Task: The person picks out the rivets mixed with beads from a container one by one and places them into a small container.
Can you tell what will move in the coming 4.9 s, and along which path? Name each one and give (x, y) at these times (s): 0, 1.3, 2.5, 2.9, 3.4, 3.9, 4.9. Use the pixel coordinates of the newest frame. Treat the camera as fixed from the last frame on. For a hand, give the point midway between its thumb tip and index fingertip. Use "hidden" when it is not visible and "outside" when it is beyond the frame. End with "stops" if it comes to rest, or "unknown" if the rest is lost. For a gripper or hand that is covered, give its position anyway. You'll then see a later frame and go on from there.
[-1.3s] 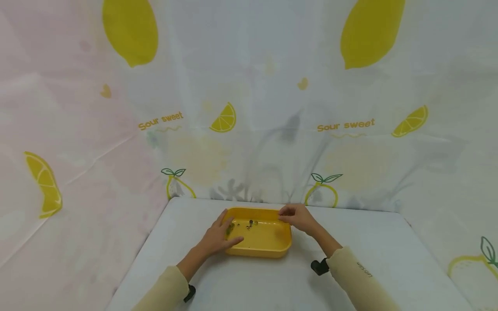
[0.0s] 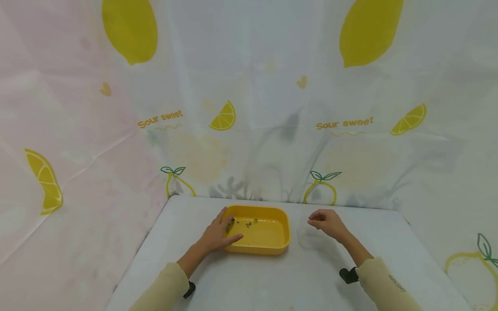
right hand: (304, 222) (317, 214) (346, 226) (338, 220) (321, 209) (293, 203) (241, 215)

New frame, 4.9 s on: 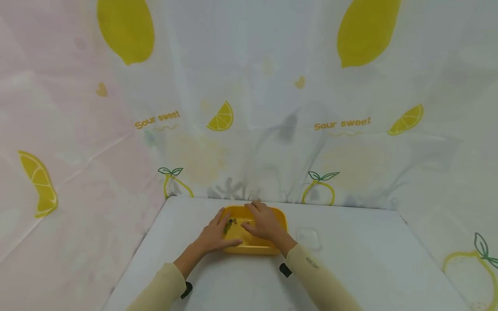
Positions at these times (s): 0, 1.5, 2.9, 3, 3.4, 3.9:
small metal rivet: hidden hidden (232, 222) (232, 222) (233, 219) (236, 212)
right hand: (239, 216) (228, 226) (228, 224) (227, 224) (228, 221) (233, 213)

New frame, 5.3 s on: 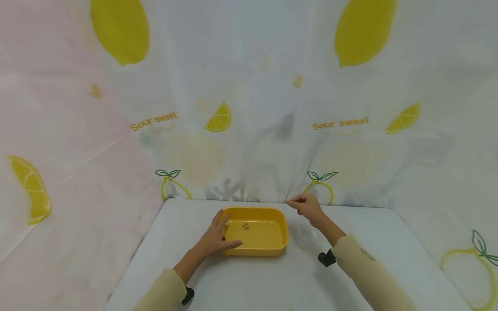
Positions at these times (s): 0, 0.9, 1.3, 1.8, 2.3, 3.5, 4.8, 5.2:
small metal rivet: (286, 202) (304, 215) (308, 219) (308, 219) (309, 223) (310, 225) (306, 232) (306, 232)
right hand: (283, 203) (302, 216) (305, 218) (306, 220) (307, 223) (307, 225) (331, 218) (338, 220)

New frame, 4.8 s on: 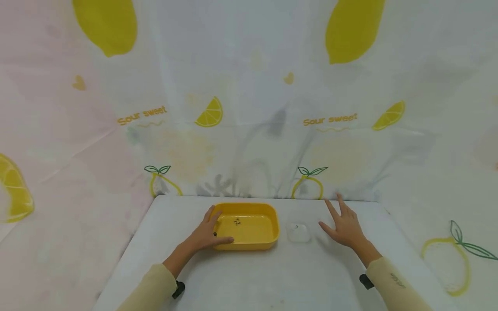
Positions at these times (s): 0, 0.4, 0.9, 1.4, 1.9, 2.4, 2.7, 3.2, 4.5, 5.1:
right hand: (320, 213) (327, 214) (326, 216) (324, 212) (317, 208) (300, 204) (287, 204) (266, 208) (242, 214) (239, 218)

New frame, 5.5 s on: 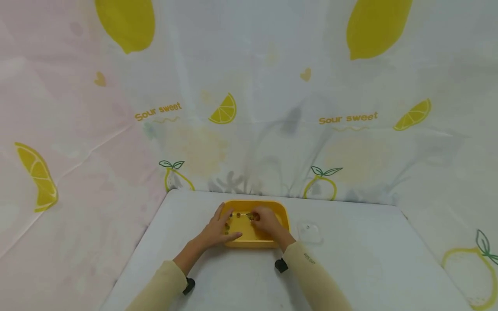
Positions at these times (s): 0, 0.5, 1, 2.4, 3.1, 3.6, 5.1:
small metal rivet: hidden hidden (250, 219) (247, 219) (248, 213) (266, 207) (305, 210)
right hand: (246, 219) (246, 221) (246, 224) (242, 223) (245, 213) (261, 208) (302, 211)

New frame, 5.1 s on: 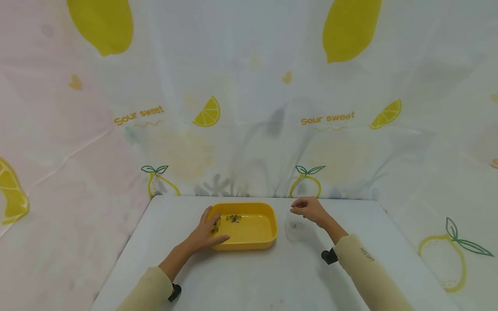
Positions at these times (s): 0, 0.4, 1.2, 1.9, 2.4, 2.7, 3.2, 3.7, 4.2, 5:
small metal rivet: (291, 209) (299, 209) (302, 216) (299, 219) hidden hidden hidden hidden hidden hidden
right hand: (288, 210) (295, 209) (299, 216) (297, 219) (297, 216) (306, 205) (308, 205) (307, 204) (293, 206) (277, 208)

